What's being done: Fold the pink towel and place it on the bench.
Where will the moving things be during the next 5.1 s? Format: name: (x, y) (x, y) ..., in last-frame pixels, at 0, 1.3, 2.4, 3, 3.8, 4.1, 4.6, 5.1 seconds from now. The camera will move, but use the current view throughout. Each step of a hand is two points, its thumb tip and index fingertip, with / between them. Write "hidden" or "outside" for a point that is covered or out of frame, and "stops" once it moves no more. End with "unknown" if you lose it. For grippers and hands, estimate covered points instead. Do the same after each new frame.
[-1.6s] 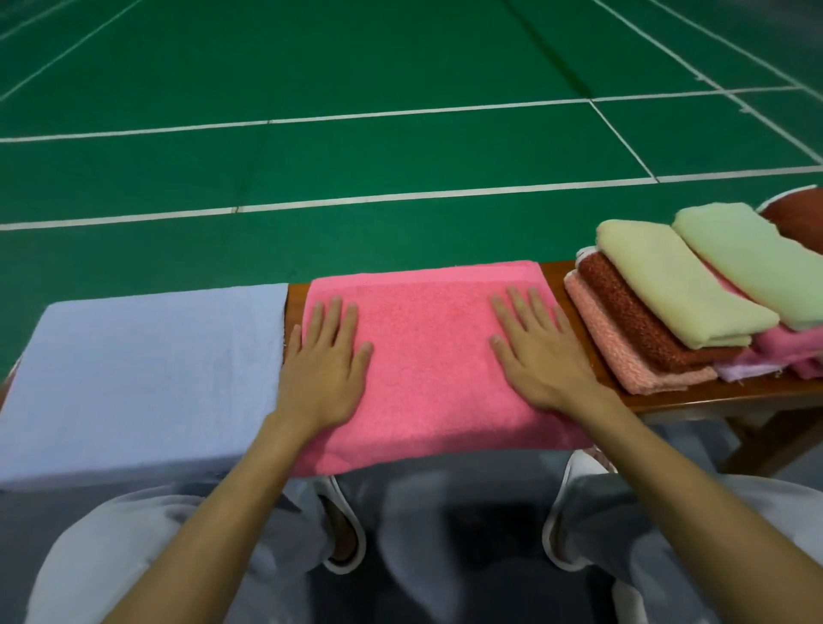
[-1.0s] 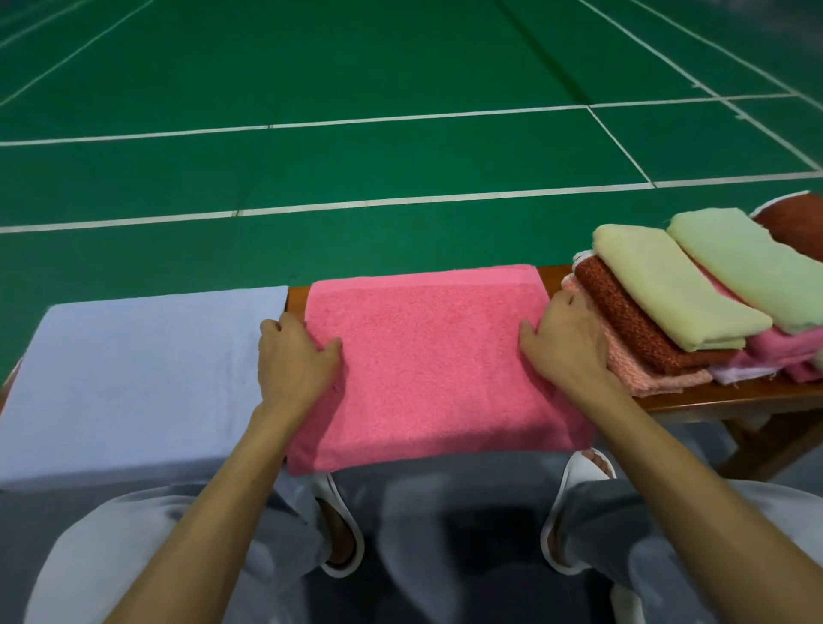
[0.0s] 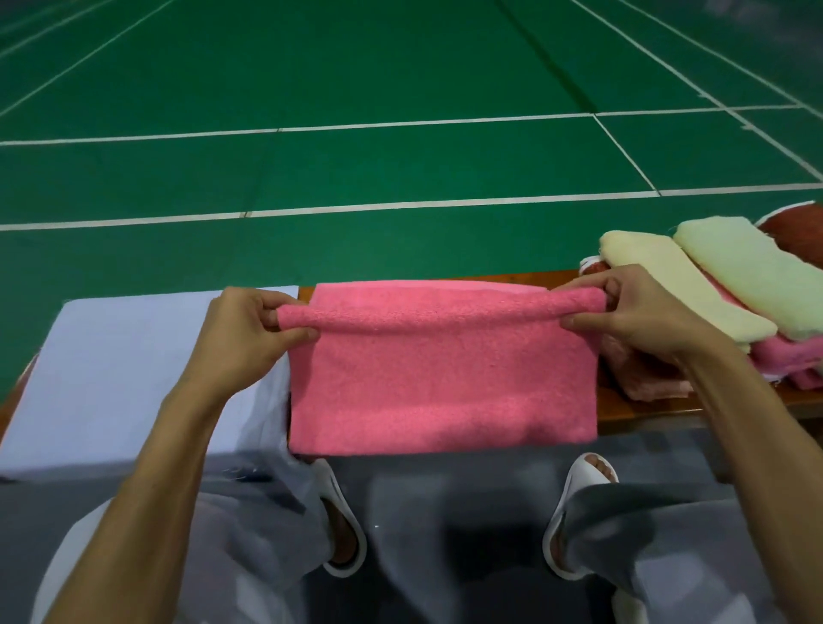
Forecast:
pink towel: (442, 354) (434, 348) (437, 350) (458, 350) (412, 355) (417, 341) (432, 354) (428, 377)
left hand: (315, 337)/(314, 316) (423, 329)/(413, 286) (410, 340)/(391, 297) (389, 272)/(410, 276) (379, 334)/(360, 283) (420, 350)/(404, 303) (413, 356)/(397, 306) (393, 438)/(396, 377)
right hand: (564, 324)/(549, 300) (440, 342)/(439, 295) (520, 311)/(553, 316) (481, 279)/(497, 211) (428, 325)/(436, 271) (427, 358)/(426, 308) (472, 344)/(473, 299) (482, 442)/(466, 383)

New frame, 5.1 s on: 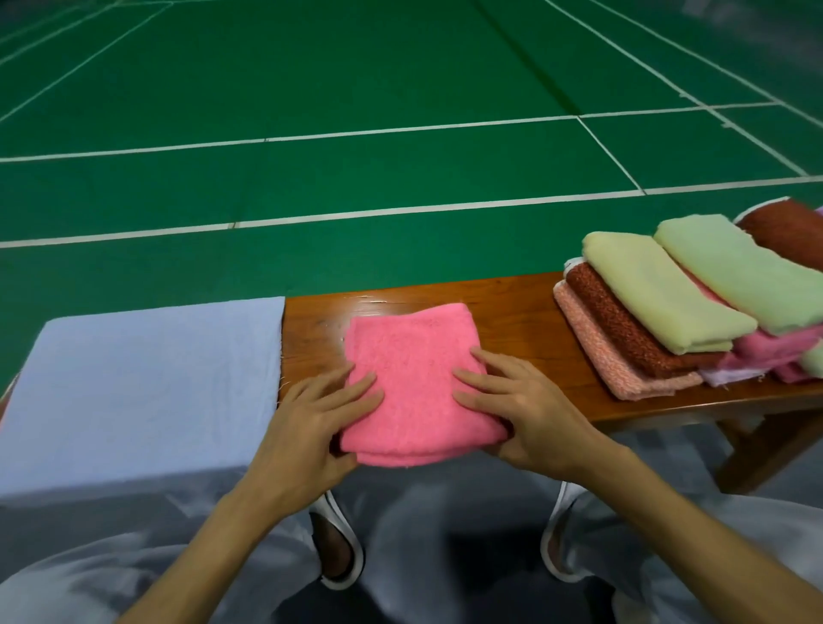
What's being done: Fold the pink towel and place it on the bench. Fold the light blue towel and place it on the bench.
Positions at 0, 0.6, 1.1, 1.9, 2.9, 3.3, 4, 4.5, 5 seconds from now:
pink towel: (417, 383) (415, 341) (422, 342) (423, 346) (686, 269) (690, 285) (660, 268) stops
light blue towel: (144, 399) (144, 399) (144, 399) (144, 399) (144, 399) (144, 399) (144, 399) (144, 399) (179, 403)
left hand: (381, 447)/(383, 385) (371, 318)/(363, 347) (416, 331)/(415, 301) (391, 330)/(349, 361) (659, 215)/(621, 227) (687, 277)/(680, 242) (647, 259)/(641, 215) (227, 372)/(229, 334) (75, 405)/(35, 410)
right hand: (472, 448)/(454, 389) (453, 312)/(478, 334) (422, 328)/(424, 292) (457, 317)/(485, 342) (733, 268)/(752, 306) (698, 281)/(687, 242) (665, 254)/(657, 199) (315, 356)/(319, 319) (291, 358)/(292, 357)

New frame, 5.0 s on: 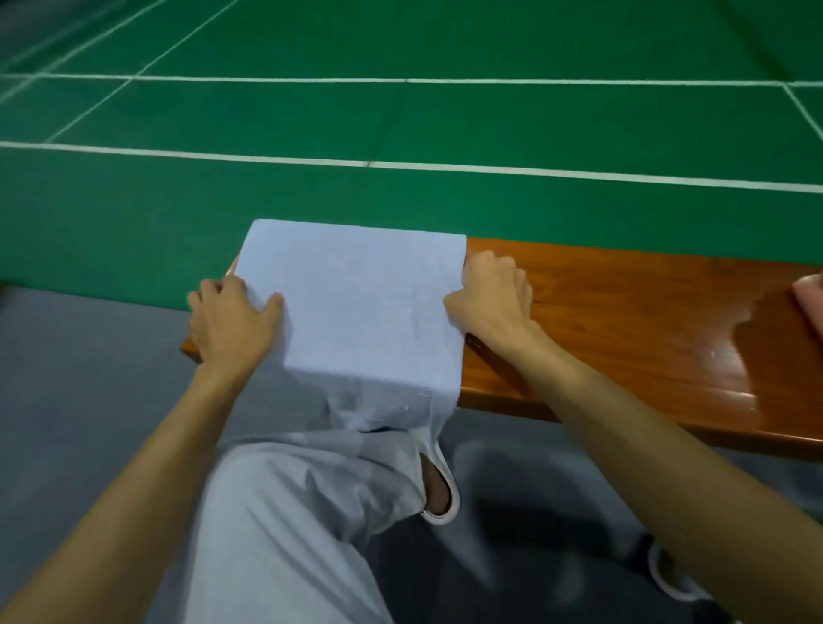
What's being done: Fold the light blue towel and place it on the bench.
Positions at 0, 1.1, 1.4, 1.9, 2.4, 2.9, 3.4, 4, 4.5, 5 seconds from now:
light blue towel: (360, 315) (590, 346) (578, 344) (579, 351) (597, 340) (588, 341) (607, 328) (699, 141) (603, 337) (585, 341)
left hand: (273, 297)/(241, 294) (534, 295)/(499, 260) (560, 320)/(545, 271) (488, 289)/(447, 278) (486, 276)/(481, 272) (467, 291)/(462, 273) (481, 227)/(480, 230) (485, 160)/(484, 152) (472, 414)/(464, 411) (577, 318)/(562, 277)
right hand: (468, 297)/(472, 296) (717, 308)/(732, 278) (629, 316)/(637, 274) (713, 308)/(747, 306) (752, 292)/(747, 255) (768, 318)/(757, 290) (820, 220)/(806, 228) outside (789, 431)/(808, 441) (612, 325)/(613, 278)

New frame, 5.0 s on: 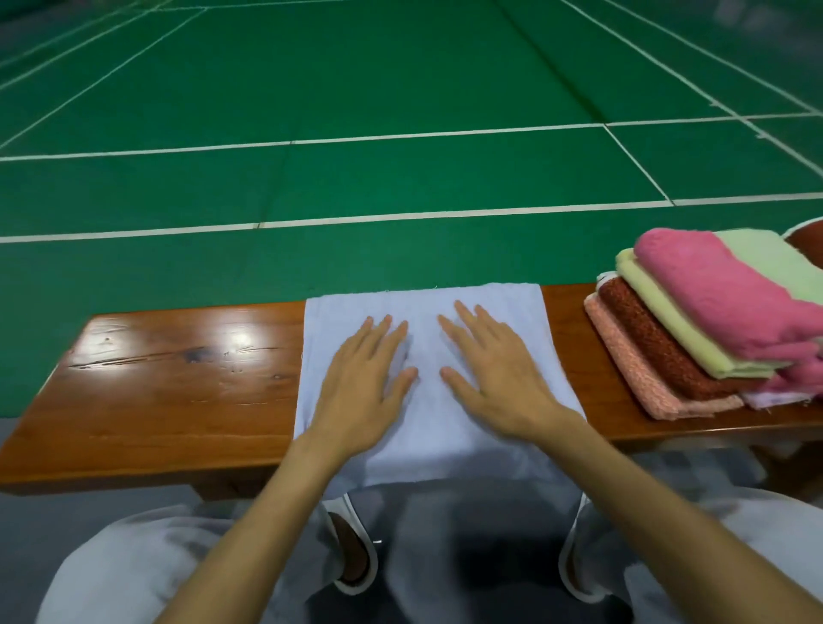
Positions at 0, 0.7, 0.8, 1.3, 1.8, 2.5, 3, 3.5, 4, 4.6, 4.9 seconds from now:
light blue towel: (432, 383) (438, 385) (439, 384) (442, 381) (444, 383) (450, 293) (446, 366) (446, 365) (446, 364) (487, 358) (441, 363)
left hand: (411, 367)/(401, 329) (344, 351)/(310, 331) (336, 352)/(297, 355) (332, 350)/(323, 339) (321, 352)/(320, 357) (307, 309)/(307, 314) (352, 329)/(341, 339) (409, 363)/(393, 319) (390, 352)/(365, 309) (474, 348)/(454, 317) (401, 278)/(435, 299)
right hand: (444, 367)/(444, 323) (522, 336)/(561, 318) (520, 338)/(560, 339) (521, 331)/(526, 313) (549, 350)/(537, 334) (600, 290)/(579, 263) (527, 357)/(546, 334) (470, 360)/(476, 313) (511, 340)/(557, 294) (570, 309)/(571, 289) (432, 337)/(445, 273)

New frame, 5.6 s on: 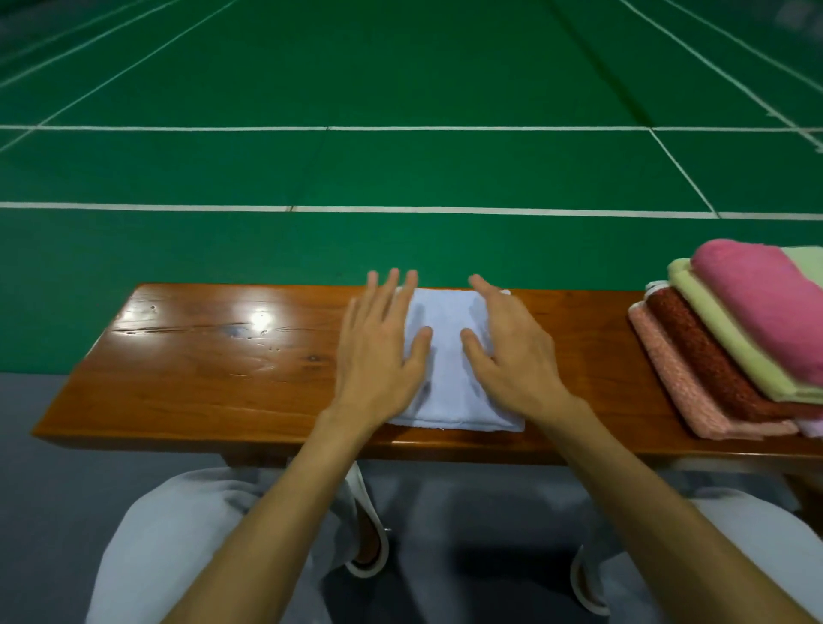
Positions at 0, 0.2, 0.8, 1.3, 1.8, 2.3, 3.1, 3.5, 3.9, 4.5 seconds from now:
light blue towel: (446, 360) (443, 355) (448, 361) (472, 380) (480, 356) (488, 352) (476, 356) (477, 353) (497, 345) (651, 279)
left hand: (425, 326)/(407, 275) (446, 353)/(432, 312) (458, 429)/(433, 342) (425, 420)/(436, 405) (432, 319)/(414, 351) (475, 327)/(467, 300) (432, 331)/(411, 317) (455, 341)/(411, 365) (466, 322)/(442, 313) (621, 232)/(589, 214)
right hand: (468, 325)/(476, 277) (439, 362)/(441, 314) (456, 412)/(468, 332) (536, 438)/(518, 407) (530, 326)/(553, 359) (508, 321)/(508, 292) (532, 342)/(520, 313) (520, 332)/(541, 351) (546, 338)/(568, 305) (743, 279)/(748, 269)

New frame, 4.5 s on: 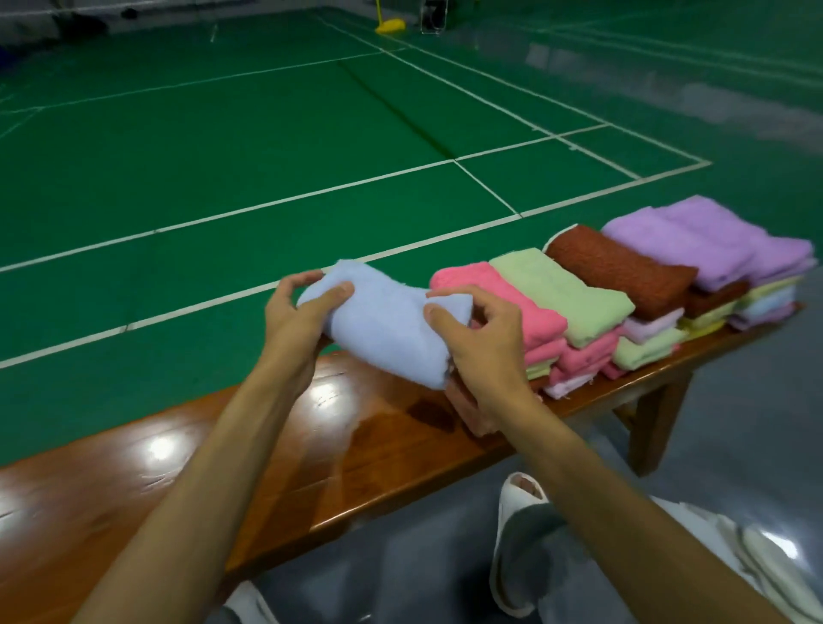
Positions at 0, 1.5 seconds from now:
light blue towel: (386, 324) (481, 292)
left hand: (350, 293)/(329, 282) (492, 277)/(449, 327)
right hand: (434, 309)/(432, 301) (495, 284)/(503, 286)

